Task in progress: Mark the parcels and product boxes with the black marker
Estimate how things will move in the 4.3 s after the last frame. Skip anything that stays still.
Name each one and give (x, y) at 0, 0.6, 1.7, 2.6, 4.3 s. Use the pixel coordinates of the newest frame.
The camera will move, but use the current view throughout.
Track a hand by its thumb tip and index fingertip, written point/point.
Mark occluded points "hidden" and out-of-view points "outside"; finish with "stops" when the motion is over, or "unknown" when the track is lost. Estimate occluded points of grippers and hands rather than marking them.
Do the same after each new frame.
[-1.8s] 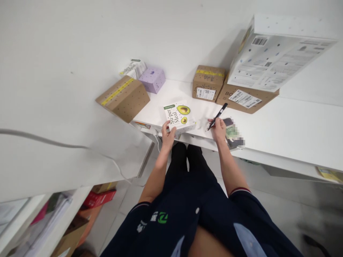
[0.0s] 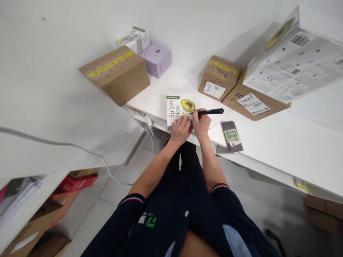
black marker: (207, 112) (211, 111) (201, 118) (201, 118) hidden
smartphone with banknote in its case: (232, 136) (232, 136) (230, 133) (185, 141) (203, 132)
left hand: (193, 125)/(191, 120) (194, 125)/(192, 121) (193, 126)/(192, 121) (193, 138)/(199, 131) unknown
right hand: (196, 108)/(195, 113) (199, 108)/(197, 112) (224, 137)/(233, 130) (197, 134)/(179, 133) (213, 129)/(197, 126)

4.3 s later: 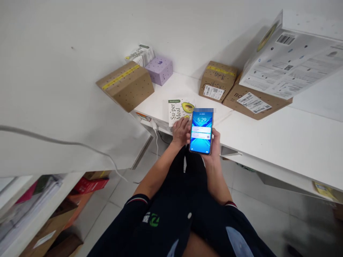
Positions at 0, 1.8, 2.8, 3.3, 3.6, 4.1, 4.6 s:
black marker: hidden (206, 113) (206, 113) (212, 111) (213, 112) (209, 112) (209, 113)
smartphone with banknote in its case: (202, 131) (233, 131) stops
dotted brown cardboard box with yellow tape: (126, 86) (126, 86) (168, 98) (186, 104) (187, 105) (183, 110) (184, 111)
right hand: (211, 127)/(196, 126) (205, 116)/(205, 114) (204, 117)/(204, 114) (209, 114)/(209, 113) (210, 113)/(211, 113) (209, 116)/(207, 115) (208, 116)/(207, 115)

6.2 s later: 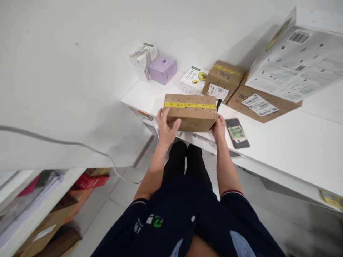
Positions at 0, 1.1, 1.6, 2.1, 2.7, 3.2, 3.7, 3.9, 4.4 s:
black marker: (218, 106) (226, 107) (222, 99) (200, 103) (198, 104) (217, 100) (216, 120) (213, 127) (214, 127)
left hand: (179, 121)/(169, 108) (180, 131)/(164, 119) (183, 126)/(179, 118) (185, 126)/(181, 118) stops
right hand: (214, 116)/(214, 115) (223, 111)/(225, 109) (223, 94)/(210, 98) (190, 105)/(190, 108) (188, 107)/(188, 110) (211, 100)/(206, 108) (214, 124)/(218, 126) (214, 123)/(219, 124) (228, 131)/(238, 126)

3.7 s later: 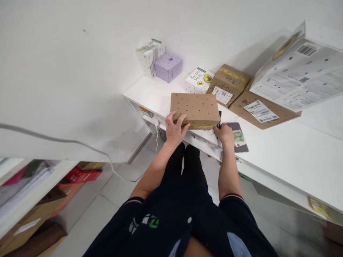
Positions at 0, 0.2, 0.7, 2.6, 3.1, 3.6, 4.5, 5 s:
black marker: (219, 122) (216, 129) (217, 129) (217, 129) (217, 129) (217, 129) (217, 129) (218, 120)
smartphone with banknote in its case: (238, 137) (238, 137) (235, 134) (189, 136) (189, 137) (209, 134) (242, 141) (240, 140)
dotted brown cardboard box with yellow tape: (195, 111) (195, 110) (195, 111) (199, 105) (199, 105) (197, 108) (195, 110) (181, 76)
right hand: (215, 126)/(219, 128) (215, 125)/(220, 127) (229, 135)/(239, 131) (201, 129)/(178, 127) (202, 130)/(178, 128) (219, 132)/(204, 125) (222, 127)/(228, 124) (216, 125)/(218, 118)

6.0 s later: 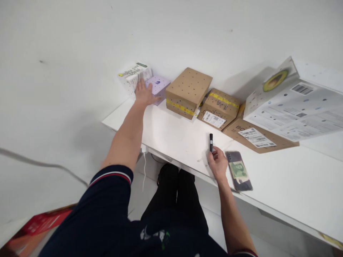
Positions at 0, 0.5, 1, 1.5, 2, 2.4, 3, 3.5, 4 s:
black marker: (211, 144) (215, 146) (212, 153) (218, 157) (226, 164) (226, 163) (209, 151) (209, 155) (209, 160)
small purple dotted box: (159, 89) (155, 106) (180, 156) (191, 157) (186, 156) (185, 162) (187, 164) (195, 170) (186, 183)
left hand: (163, 97)/(150, 83) (162, 113)/(150, 102) (187, 169)/(173, 149) (177, 160)/(172, 154) (175, 162)/(165, 151) (183, 169)/(166, 152) (188, 169)/(168, 150) (184, 179)/(175, 152) (164, 171)/(168, 160)
right hand: (210, 152)/(212, 147) (211, 152)/(212, 147) (210, 154)/(212, 145) (215, 152)/(216, 146) (220, 156)/(219, 154) (221, 156)/(219, 155) (205, 149)/(208, 145) (204, 156)/(204, 148) (207, 179)/(203, 181)

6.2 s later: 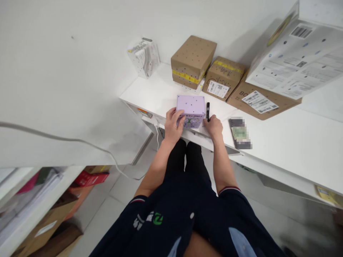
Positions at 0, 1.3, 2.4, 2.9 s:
black marker: (208, 113) (212, 91) (244, 93) (213, 114)
left hand: (185, 117)/(183, 111) (190, 118)/(192, 112) stops
right hand: (205, 119)/(208, 119) (193, 95)/(194, 100) (224, 100)/(222, 105) (214, 120)/(217, 119)

